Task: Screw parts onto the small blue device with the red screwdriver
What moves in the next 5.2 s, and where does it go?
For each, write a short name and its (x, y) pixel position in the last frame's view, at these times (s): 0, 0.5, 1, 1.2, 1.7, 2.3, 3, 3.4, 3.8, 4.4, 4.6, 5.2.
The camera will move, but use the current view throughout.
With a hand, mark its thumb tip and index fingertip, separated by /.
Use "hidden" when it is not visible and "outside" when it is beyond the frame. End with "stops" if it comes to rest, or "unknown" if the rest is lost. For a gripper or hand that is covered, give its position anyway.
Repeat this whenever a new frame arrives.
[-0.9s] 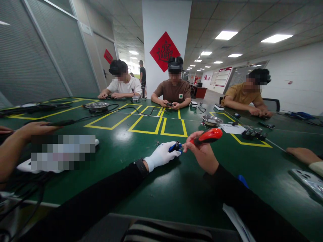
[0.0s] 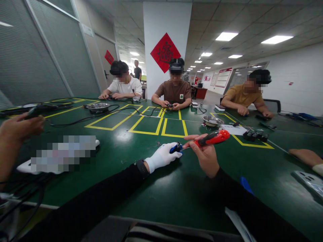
red and black screwdriver: (206, 141) (203, 142) (207, 140) (206, 136) (223, 138) (215, 145) (214, 146) (215, 140) (197, 141) (187, 143) stops
left hand: (182, 153)/(180, 153) (182, 154)/(181, 153) (182, 154)/(180, 153) (182, 154)/(180, 153) (182, 153)/(181, 152) (180, 157)/(177, 138) (180, 155)/(176, 137) (158, 128)/(158, 120) (160, 138)/(158, 134) (161, 141)/(159, 136) stops
right hand: (191, 143)/(195, 140) (188, 145)/(191, 143) (193, 141)/(193, 143) (198, 139)/(196, 135) (220, 137)/(212, 136) (221, 142)/(213, 143) (219, 142)/(211, 144) (212, 136)/(211, 139) (199, 136)/(192, 137) (190, 140)/(187, 141) stops

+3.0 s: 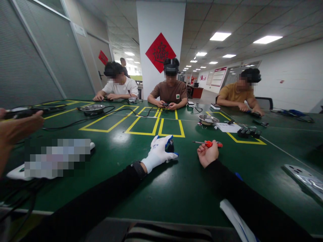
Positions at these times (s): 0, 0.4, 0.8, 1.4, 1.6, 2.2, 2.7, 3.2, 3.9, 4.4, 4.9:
red and black screwdriver: (209, 144) (209, 138) (192, 139) (182, 142) (181, 142) (183, 142) (188, 139) (187, 138) (183, 151) (183, 158) (183, 158)
left hand: (176, 154)/(172, 137) (154, 128)/(154, 120) (156, 138)/(154, 134) (157, 142)/(156, 136) (157, 142)/(155, 136) (157, 142)/(156, 136) (160, 138)/(162, 130) (159, 137)/(161, 135) (163, 136)/(166, 135) (170, 149)/(172, 147) (172, 152)/(174, 151)
right hand: (214, 140)/(206, 142) (207, 134)/(205, 137) (194, 135)/(187, 136) (186, 140)/(182, 140) (185, 140)/(181, 141) (186, 139)/(183, 140) (195, 136)/(190, 138) (194, 136)/(188, 136) (187, 154)/(179, 152) (177, 149)/(173, 148) (178, 152)/(174, 152)

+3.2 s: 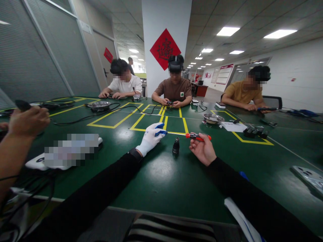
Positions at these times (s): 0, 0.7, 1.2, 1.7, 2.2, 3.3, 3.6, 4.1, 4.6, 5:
red and black screwdriver: (192, 136) (187, 149) (188, 155) (188, 155) (188, 155) (188, 155) (188, 155) (188, 155) (185, 153) (191, 132)
left hand: (164, 134)/(166, 133) (168, 133)/(171, 132) (175, 146)/(177, 144) (177, 149)/(179, 148) (178, 153)/(180, 150) (179, 152)/(181, 134) (179, 152)/(181, 136) (179, 153)/(183, 137) (180, 154)/(183, 138) (183, 155)/(183, 134)
right hand: (199, 134)/(193, 134) (192, 151)/(183, 149) (183, 146)/(178, 145) (184, 149)/(179, 149) (182, 151)/(179, 151) (181, 147)/(180, 148) (182, 148)/(181, 150) (182, 145)/(184, 145) (189, 152)/(182, 151) (190, 139)/(190, 134)

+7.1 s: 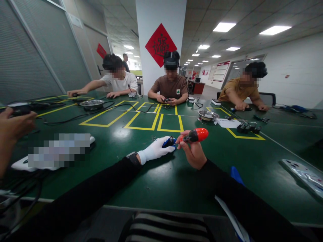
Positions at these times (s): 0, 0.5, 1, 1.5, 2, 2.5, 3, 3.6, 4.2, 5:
red and black screwdriver: (191, 137) (199, 130) (197, 131) (195, 129) (196, 133) (197, 131) (194, 129) (194, 137) (198, 138) (189, 127)
left hand: (175, 148)/(174, 146) (176, 148)/(175, 145) (178, 145)/(176, 142) (178, 145)/(176, 142) (177, 145)/(175, 144) (177, 145)/(175, 142) (176, 145)/(174, 142) (176, 145)/(175, 144) (176, 147)/(176, 139) (177, 145)/(176, 144)
right hand: (181, 143)/(180, 136) (188, 131)/(191, 125) (185, 131)/(187, 128) (188, 134)/(190, 122) (187, 133)/(189, 126) (187, 131)/(189, 132) (184, 133)/(186, 128) (181, 138)/(182, 138) (182, 138)/(182, 140) (183, 131)/(182, 123)

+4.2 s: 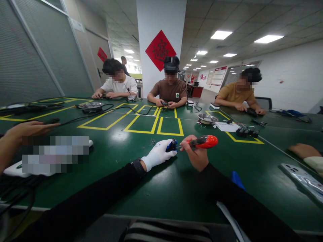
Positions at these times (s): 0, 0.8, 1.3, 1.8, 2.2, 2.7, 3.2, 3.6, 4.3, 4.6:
red and black screwdriver: (198, 143) (190, 131) (197, 135) (196, 139) (199, 137) (198, 135) (191, 139) (193, 135) (198, 135) (199, 134)
right hand: (183, 143)/(183, 145) (184, 136)/(183, 128) (189, 137)/(188, 131) (184, 142)/(186, 139) (187, 139)/(188, 137) (186, 138)/(187, 133) (179, 142)/(180, 139) (184, 139)/(182, 136) (187, 136)/(189, 133) (188, 136)/(190, 133)

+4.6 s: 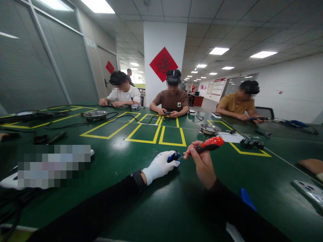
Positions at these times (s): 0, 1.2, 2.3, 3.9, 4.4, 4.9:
red and black screwdriver: (203, 147) (203, 145) (203, 145) (184, 169) stops

